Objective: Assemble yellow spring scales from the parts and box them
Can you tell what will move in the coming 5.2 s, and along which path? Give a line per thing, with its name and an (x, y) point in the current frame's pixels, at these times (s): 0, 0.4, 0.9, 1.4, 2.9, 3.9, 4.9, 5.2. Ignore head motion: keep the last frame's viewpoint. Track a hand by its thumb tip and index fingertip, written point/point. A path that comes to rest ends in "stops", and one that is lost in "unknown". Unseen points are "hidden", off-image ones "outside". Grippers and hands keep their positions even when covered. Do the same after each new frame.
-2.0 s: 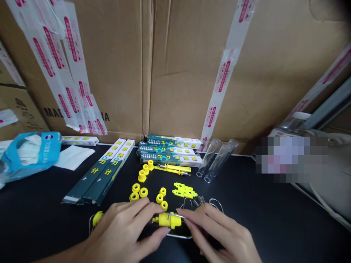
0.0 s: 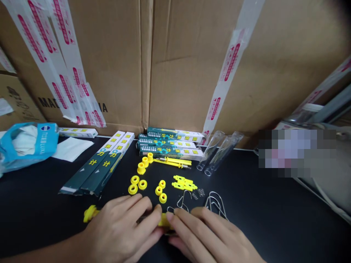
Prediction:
yellow spring scale with clear tube: (132, 218) (134, 223) (137, 228) (141, 222) (132, 230) (131, 225) (133, 225) (133, 222)
metal wire loop handle: hidden hidden (183, 227) (185, 226) (184, 221) (188, 216) stops
left hand: (160, 220)/(161, 217) (169, 226)/(168, 215) (166, 230)/(171, 223) (177, 235)/(167, 221) (170, 230)/(166, 215) (174, 227)/(167, 214) (170, 222)/(160, 228) (164, 219)/(162, 219)

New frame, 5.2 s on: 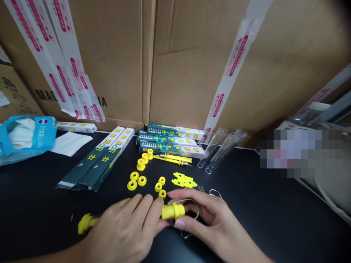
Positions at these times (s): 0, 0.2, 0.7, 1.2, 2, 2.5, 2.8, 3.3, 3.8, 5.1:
yellow spring scale with clear tube: (132, 218) (132, 217) (131, 220) (131, 222) (129, 226) (129, 225) (158, 203) (168, 187) (170, 185) (181, 183)
metal wire loop handle: (186, 211) (184, 211) (181, 214) (178, 217) (177, 221) (179, 221) (209, 200) (216, 190) (213, 185) (222, 178)
left hand: (164, 216)/(161, 215) (165, 217)/(160, 211) (167, 218)/(159, 218) (160, 217)/(160, 212) (150, 226)/(161, 212) (161, 226)/(162, 210) (136, 205)/(140, 196) (134, 188)/(138, 179) unknown
right hand: (171, 222)/(168, 198) (173, 226)/(168, 197) (180, 220)/(170, 211) (176, 225)/(169, 210) (169, 239)/(167, 209) (170, 245)/(170, 208) (199, 204)/(193, 194) (204, 196)/(198, 178) (215, 172)/(197, 173) (224, 166)/(208, 168)

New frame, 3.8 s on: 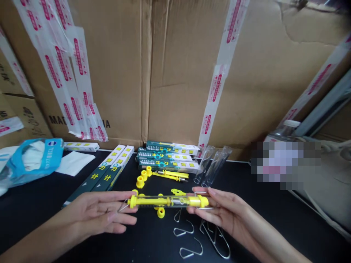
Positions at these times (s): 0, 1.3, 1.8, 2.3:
yellow spring scale with clear tube: (168, 202) (177, 199) (185, 190) (181, 201)
metal wire loop handle: (206, 201) (214, 193) (224, 185) (212, 197)
right hand: (207, 188)/(193, 189) (214, 181)/(202, 184) (227, 175)/(213, 178) (209, 193)/(206, 180)

